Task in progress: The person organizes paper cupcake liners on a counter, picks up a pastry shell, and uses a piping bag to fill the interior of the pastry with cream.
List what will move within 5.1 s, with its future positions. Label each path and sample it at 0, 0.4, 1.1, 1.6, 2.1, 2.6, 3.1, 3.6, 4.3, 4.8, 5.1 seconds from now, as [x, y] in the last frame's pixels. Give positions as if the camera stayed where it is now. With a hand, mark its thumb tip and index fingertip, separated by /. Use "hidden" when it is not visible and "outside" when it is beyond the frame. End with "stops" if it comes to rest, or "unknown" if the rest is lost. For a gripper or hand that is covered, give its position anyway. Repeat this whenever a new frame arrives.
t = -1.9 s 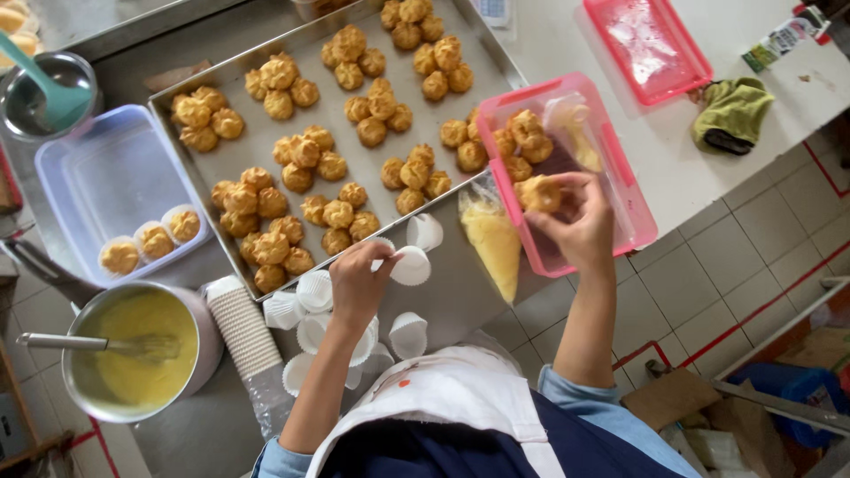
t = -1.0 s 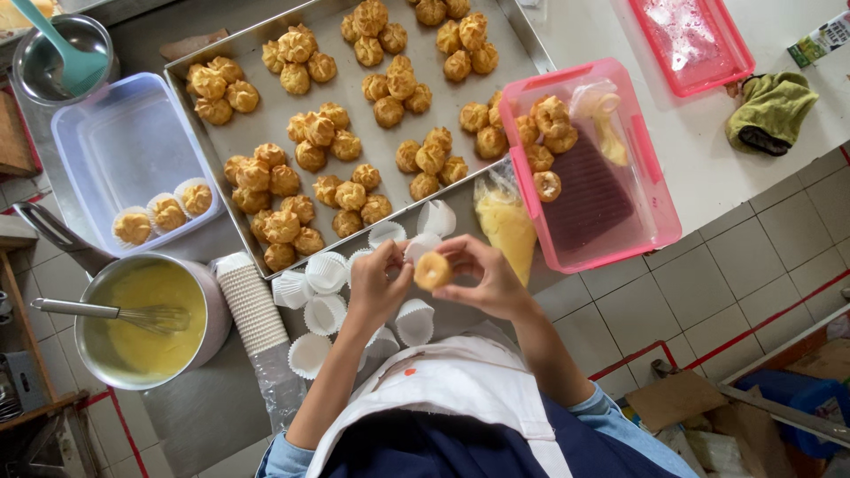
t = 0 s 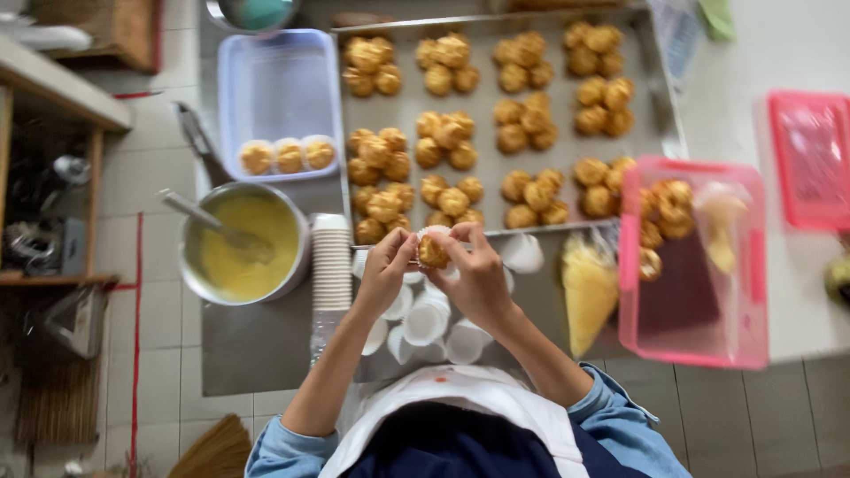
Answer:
golden choux puff: [433, 250] [289, 99] [330, 137] [577, 311] [580, 338] [581, 347] [572, 316] [636, 317] [636, 337] [627, 319] [570, 301]
nearly empty piping bag: [720, 226] [720, 226] [720, 226] [720, 226] [720, 226] [721, 227] [729, 282] [645, 290] [616, 286] [612, 314] [725, 296]
white paper cupcake liner: [433, 244] [290, 105] [335, 138] [517, 320] [531, 325] [548, 330] stops
left hand: [412, 236]/[418, 249] [284, 175]/[237, 147] [326, 141]/[344, 140] [522, 307]/[526, 295] [560, 356]/[569, 312] [555, 363]/[572, 320] [551, 335]/[560, 291] [615, 333]/[621, 291] [627, 351]/[627, 310] [616, 336]/[613, 294] [559, 316]/[560, 277]
right hand: [422, 271]/[432, 235] [290, 116]/[293, 95] [331, 166]/[333, 129] [563, 318]/[562, 299] [604, 339]/[593, 320] [726, 274]/[719, 266] [761, 289]/[758, 282] [671, 295]/[675, 307] [624, 307]/[655, 322] [641, 299]/[640, 312] [735, 266]/[751, 277]

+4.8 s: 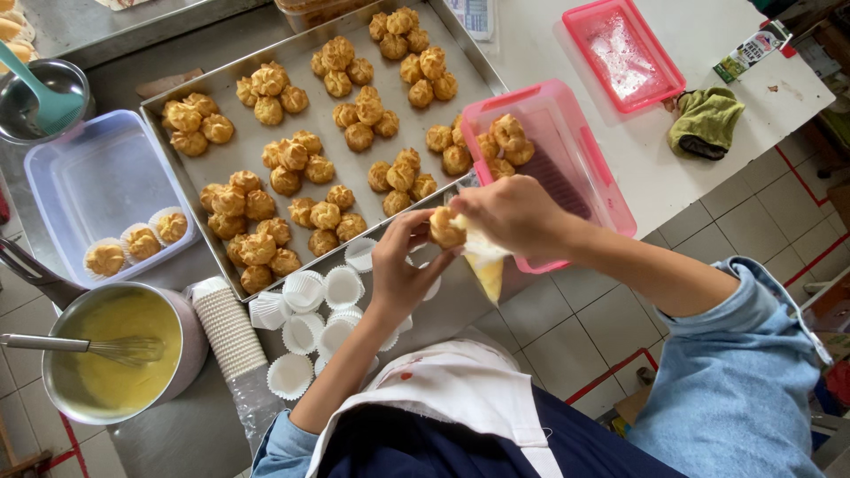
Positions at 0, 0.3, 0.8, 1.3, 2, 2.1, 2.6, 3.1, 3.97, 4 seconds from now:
golden choux puff: [448, 227] [411, 237] [430, 277] [423, 275] [415, 293] [419, 297] [145, 185] [152, 187] [162, 190] [162, 190]
golden choux puff: [509, 190] [509, 190] [509, 190] [509, 190] [509, 190] [509, 190] [509, 190] [509, 190] [519, 167] [524, 164]
nearly empty piping bag: [475, 234] [574, 177] [570, 186] stops
white paper cupcake liner: [429, 275] [429, 275] [430, 270] [425, 279] [412, 298] [415, 301] [136, 187] [146, 187] [160, 188] [160, 188]
left hand: [459, 249]/[437, 212] [420, 256]/[402, 221] [428, 297]/[431, 264] [422, 289]/[419, 267] [204, 314]/[168, 295] [50, 339]/[11, 325] [185, 256]/[135, 195] [171, 258]/[138, 226] [388, 265]/[392, 253] [386, 265]/[393, 252]
right hand: [458, 205]/[473, 219] [552, 146]/[572, 150] [443, 263]/[437, 250] [435, 266]/[432, 258] [413, 310]/[398, 277] [411, 314]/[397, 280] [140, 203]/[110, 172] [157, 207]/[131, 199] [506, 184]/[527, 143] [509, 184]/[532, 142]

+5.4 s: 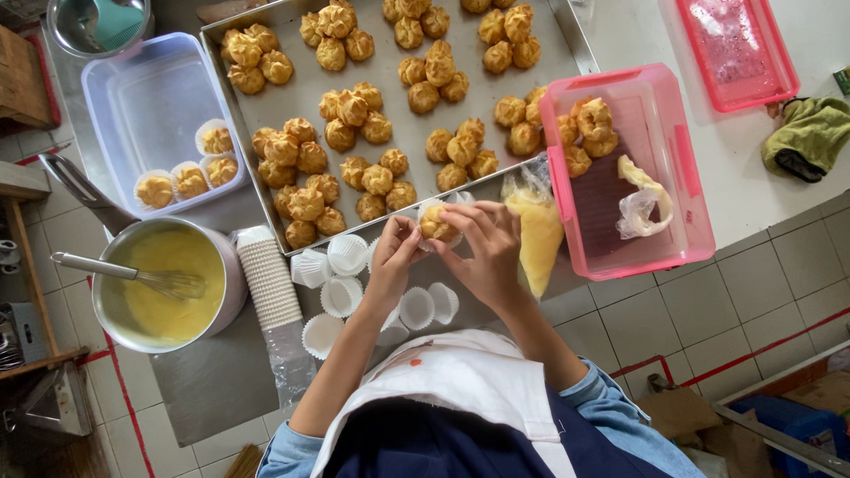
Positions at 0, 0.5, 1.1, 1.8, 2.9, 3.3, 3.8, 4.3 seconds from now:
golden choux puff: [437, 222] [368, 234] [186, 153] [177, 152] stops
nearly empty piping bag: [645, 199] [645, 199] [645, 199] [645, 199] [645, 199] [635, 200] [632, 215] [603, 240]
white paper cupcake liner: [432, 219] [366, 228] [186, 156] [174, 153] stops
white paper cupcake liner: hidden hidden [319, 276] [348, 258] [396, 283] [423, 281] [427, 270] hidden
left hand: [416, 230]/[417, 232] [350, 243]/[354, 244] [210, 329]/[204, 307] [326, 293]/[324, 286] [401, 273]/[405, 264] [422, 280]/[416, 257] [400, 275]/[394, 260] [470, 309]/[457, 242]
right hand: [434, 238]/[444, 216] [368, 256]/[361, 225] [191, 169]/[173, 140] [390, 262]/[368, 243] [523, 195]/[540, 166] [654, 183]/[670, 169] [655, 174]/[658, 175] [679, 169]/[660, 172]

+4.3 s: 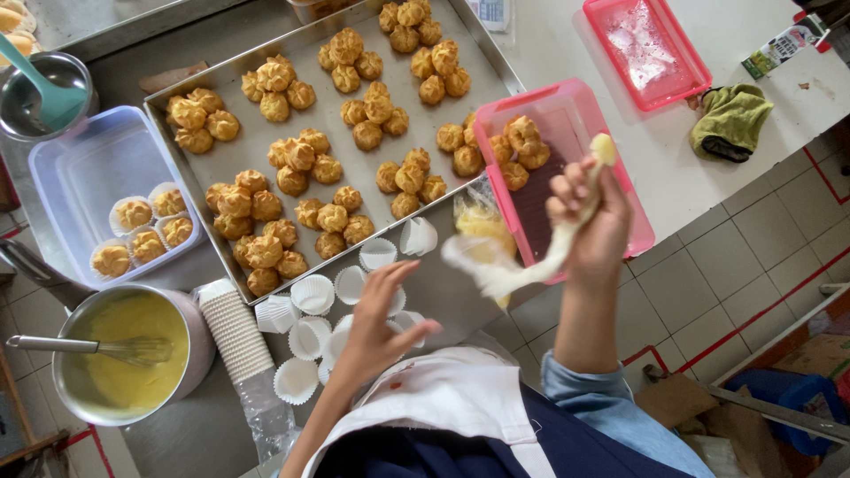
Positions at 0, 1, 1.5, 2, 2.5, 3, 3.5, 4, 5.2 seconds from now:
golden choux puff: [187, 113] [187, 113] [187, 113] [187, 113] [187, 113] [171, 112] [178, 105] [335, 215] [338, 248]
nearly empty piping bag: [555, 246] [410, 214] [353, 222] [371, 212] [567, 195] [541, 202] [514, 202] [420, 213] [390, 247]
left hand: [435, 330]/[414, 267] [390, 225]/[396, 227] [302, 144]/[317, 161] [349, 148]/[373, 157] [194, 201]/[199, 199] [183, 145]/[173, 106] [167, 110]/[153, 84] [328, 215]/[337, 195] [371, 259]/[363, 241]
right hand: [603, 172]/[588, 177] [388, 250]/[372, 237] [371, 260]/[335, 271] [377, 289]/[391, 308] [643, 199]/[607, 270] [622, 178]/[590, 247] [571, 177]/[547, 240] [479, 184]/[455, 251] [403, 256]/[421, 238]

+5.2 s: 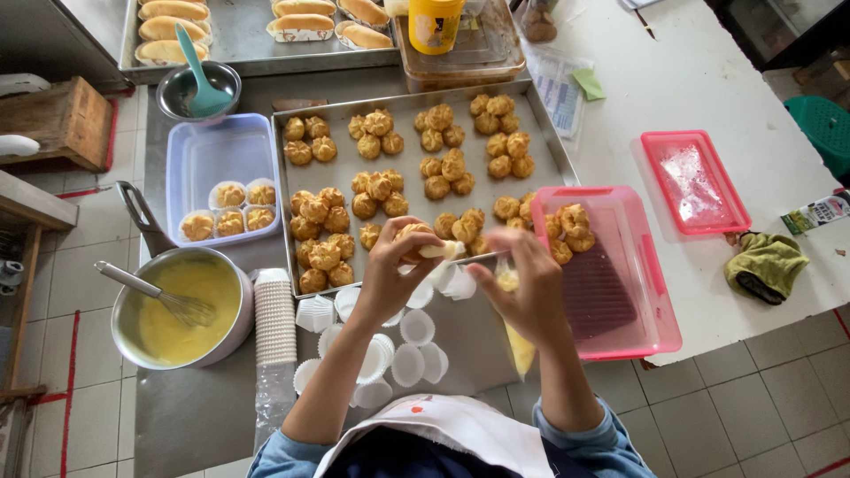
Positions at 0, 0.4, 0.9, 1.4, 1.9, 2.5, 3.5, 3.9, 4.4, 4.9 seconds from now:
golden choux puff: [416, 242] [424, 247] [447, 255] [450, 268] [439, 261] [437, 272] [429, 251] [397, 245] [367, 260] [387, 264]
nearly empty piping bag: [458, 252] [461, 261] [469, 245] [466, 244] [463, 243] [458, 260] [560, 318] [619, 251] [598, 311] [598, 311]
left hand: [439, 258]/[439, 239] [440, 270]/[441, 232] [458, 277]/[445, 224] [460, 292]/[455, 237] [447, 286]/[442, 229] [448, 297]/[442, 236] [438, 269]/[415, 230] [415, 262]/[386, 221] [382, 282]/[349, 246] [402, 287]/[379, 251]
right hand: [475, 253]/[489, 247] [455, 265]/[455, 249] [472, 218]/[487, 236] [445, 250]/[478, 245] [468, 254]/[464, 221] [491, 256]/[495, 256] [504, 252]/[509, 260] [614, 224]/[632, 228] [424, 298]/[424, 292] [444, 296]/[444, 293]

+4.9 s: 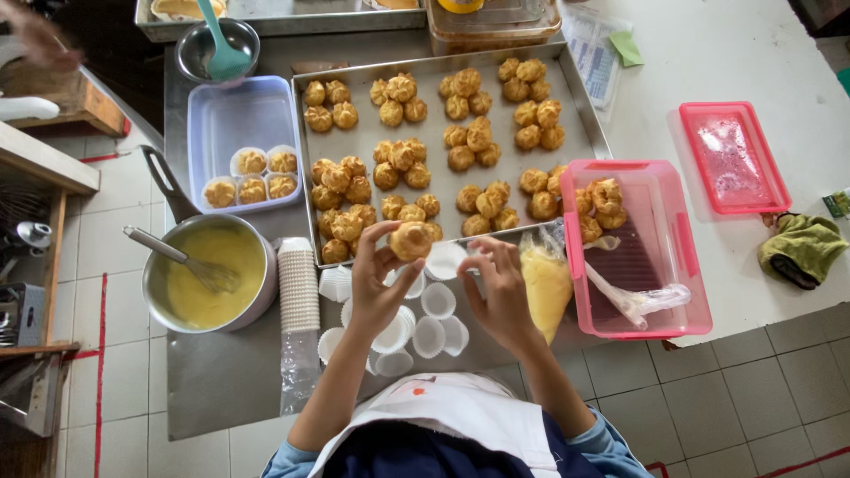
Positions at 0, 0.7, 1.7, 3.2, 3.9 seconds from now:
golden choux puff: [412, 240] [479, 288] hidden hidden [280, 144]
white paper cupcake liner: [446, 260] [503, 292] hidden hidden [279, 143]
left hand: [424, 263]/[402, 226] [482, 304]/[483, 275] [475, 309]/[469, 300] [253, 129]/[256, 99] [434, 389]/[459, 336]
right hand: [466, 274]/[467, 271] [495, 310]/[499, 285] [487, 312]/[488, 301] [491, 268]/[492, 256] [580, 317]/[585, 310]

